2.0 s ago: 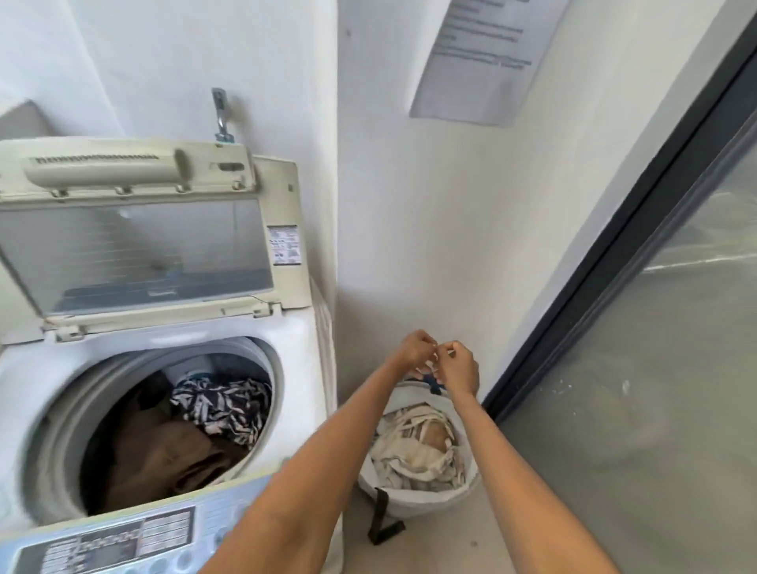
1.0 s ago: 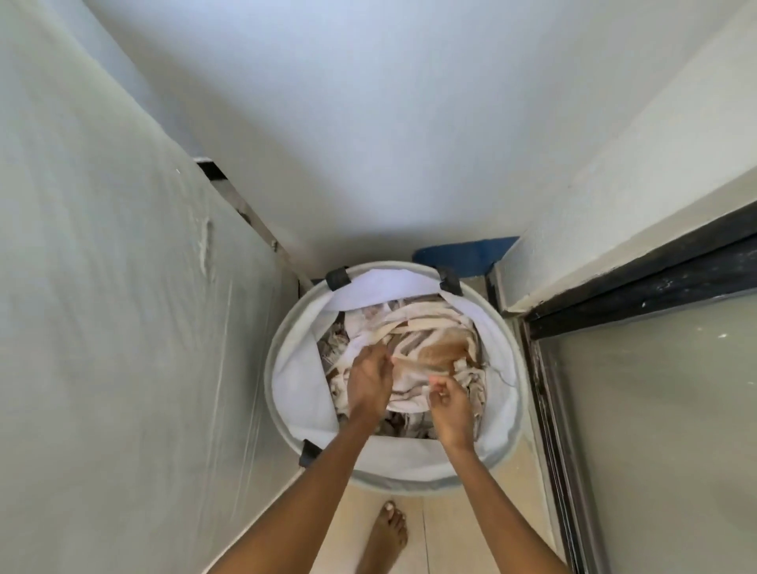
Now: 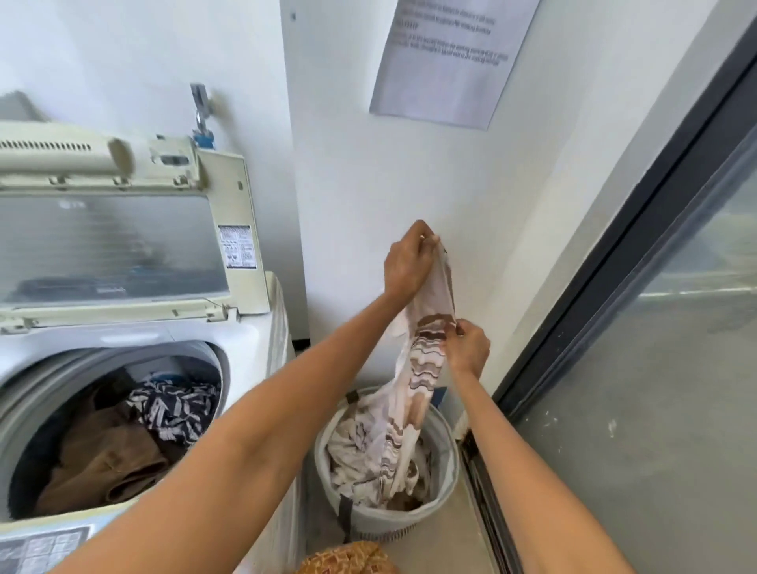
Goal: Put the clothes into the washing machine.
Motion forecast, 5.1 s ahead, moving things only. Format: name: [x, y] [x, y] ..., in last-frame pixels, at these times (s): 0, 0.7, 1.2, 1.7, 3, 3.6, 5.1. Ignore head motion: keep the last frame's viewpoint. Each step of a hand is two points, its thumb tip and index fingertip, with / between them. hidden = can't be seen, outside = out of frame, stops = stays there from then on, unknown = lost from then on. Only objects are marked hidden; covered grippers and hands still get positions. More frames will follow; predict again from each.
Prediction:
beige and brown patterned sheet: [408, 391] [415, 375] [410, 339] [395, 339] [389, 323] [363, 322] [369, 290]
left hand: [431, 236]/[429, 246] [424, 260]/[411, 255] [383, 196]/[393, 188] [429, 214]/[415, 210] [380, 175]/[359, 161] [378, 113]/[361, 98] [376, 93]/[342, 112]
right hand: [447, 324]/[444, 329] [466, 191]/[453, 180] [455, 290]/[461, 303] [434, 127]/[419, 116] [458, 155]/[457, 166] [394, 316]/[412, 281] [397, 170]/[419, 129]

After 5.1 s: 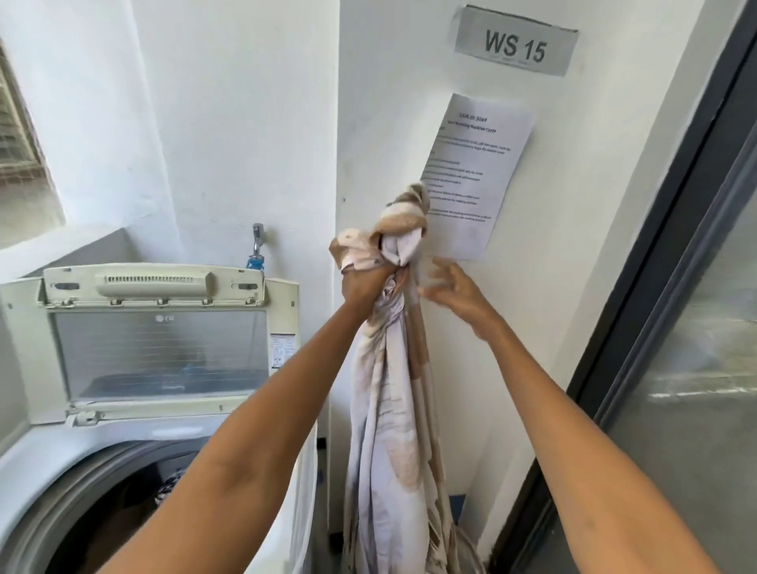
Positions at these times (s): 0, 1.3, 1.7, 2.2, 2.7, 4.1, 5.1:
beige and brown patterned sheet: [394, 391] [419, 381] [418, 396] [399, 343] [372, 332] [397, 359] [395, 342]
left hand: [403, 255]/[376, 259] [376, 284]/[353, 271] [427, 270]/[411, 273] [417, 159]/[396, 163] [289, 202]/[272, 205] [386, 211]/[374, 207] [364, 180]/[347, 180]
right hand: [417, 300]/[430, 270] [478, 184]/[474, 196] [430, 233]/[429, 219] [429, 330]/[442, 324] [423, 222]/[428, 221] [484, 325]/[473, 327] [419, 320]/[434, 318]

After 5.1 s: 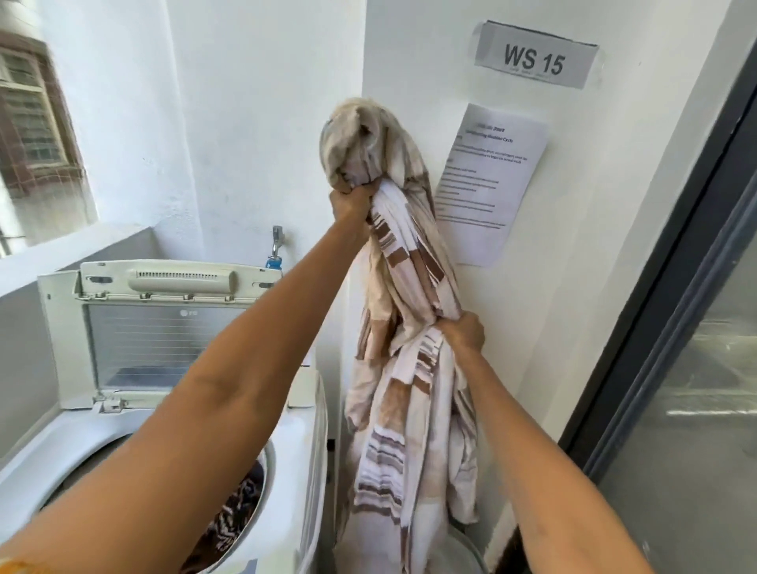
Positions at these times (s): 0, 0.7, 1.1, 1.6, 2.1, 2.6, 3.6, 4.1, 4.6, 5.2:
beige and brown patterned sheet: [408, 343] [204, 373] [151, 424] [216, 462] [207, 494] [226, 477] [114, 392] [111, 374] [92, 383] [133, 404]
left hand: [383, 186]/[366, 186] [106, 302]/[99, 309] [109, 426]/[112, 443] [70, 486]/[70, 490] [234, 522]/[249, 440] [248, 436]/[260, 429] [42, 250]/[62, 221] [45, 257]/[52, 244] [20, 221]/[35, 215] [82, 282]/[94, 278]
right hand: [432, 323]/[447, 322] [231, 193]/[204, 199] [179, 288]/[171, 293] [120, 480]/[120, 468] [260, 487]/[268, 417] [276, 482]/[311, 406] [118, 261]/[157, 224] [193, 338]/[186, 345] [159, 303]/[153, 291] [235, 379]/[235, 371]

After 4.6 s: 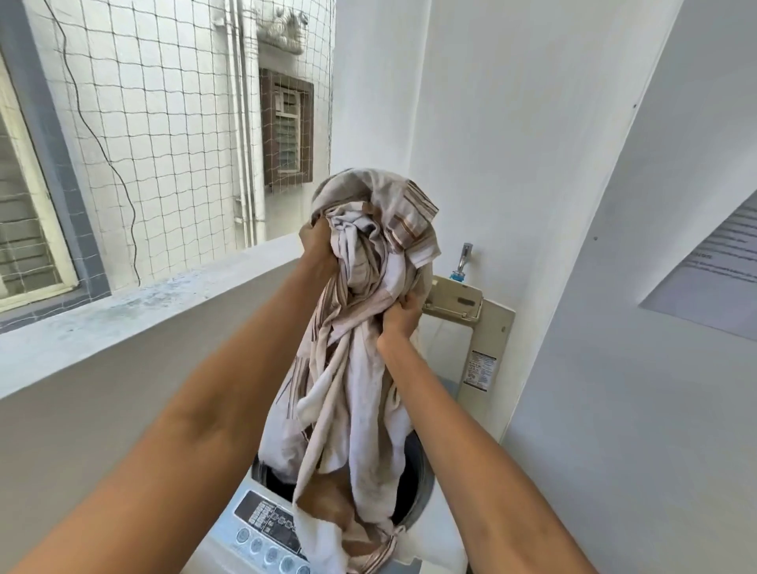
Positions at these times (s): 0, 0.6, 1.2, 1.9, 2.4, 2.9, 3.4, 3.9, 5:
beige and brown patterned sheet: [355, 355] [365, 378] [355, 428] [339, 470] [347, 485] [370, 477] stops
left hand: [326, 220]/[335, 217] [345, 271]/[352, 269] [330, 376]/[331, 373] [338, 423]/[332, 412] [340, 482]/[343, 472] [400, 401]/[402, 401] [589, 515]/[589, 514] outside [653, 569]/[634, 567]
right hand: [391, 300]/[389, 288] [422, 380]/[422, 373] [409, 388]/[405, 389] [358, 452]/[372, 432] [357, 509]/[361, 485] [412, 407]/[414, 410] [597, 522]/[594, 528] outside outside

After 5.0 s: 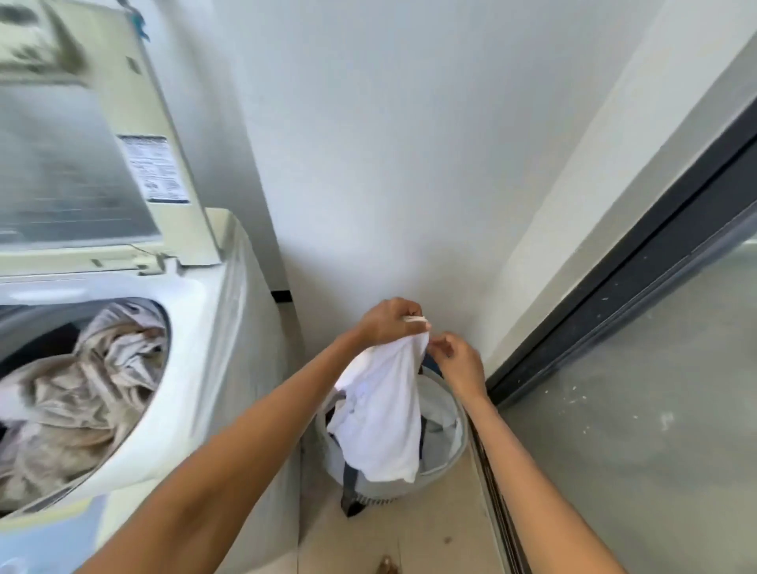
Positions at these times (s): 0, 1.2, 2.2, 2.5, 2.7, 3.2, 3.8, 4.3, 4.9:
white garment: [383, 402] [364, 387] [317, 285] [47, 156] outside outside [65, 384] [50, 409] [50, 409]
left hand: [430, 323]/[417, 328] [394, 305]/[345, 268] outside unknown
right hand: [433, 346]/[430, 343] [393, 194]/[397, 187] [287, 81]/[307, 18] unknown

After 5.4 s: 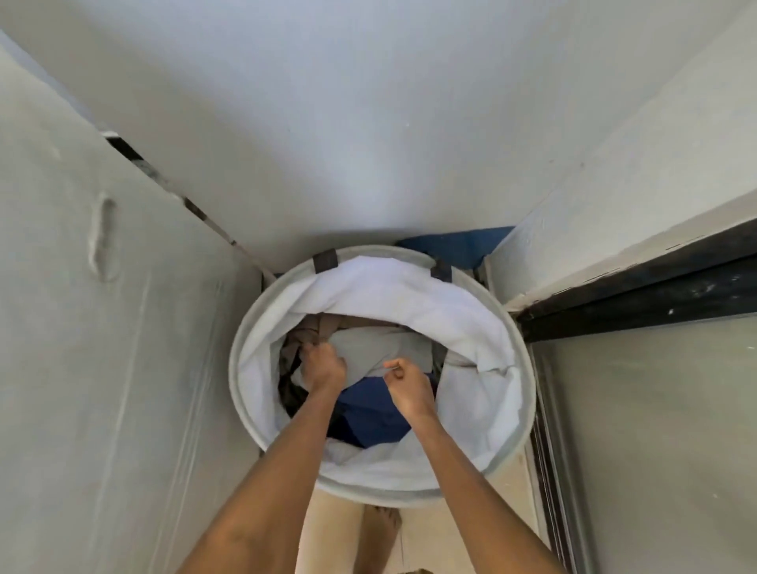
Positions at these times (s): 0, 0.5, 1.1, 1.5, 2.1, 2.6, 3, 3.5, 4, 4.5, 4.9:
left hand: [337, 358]/[328, 354] [326, 381]/[324, 393] unknown

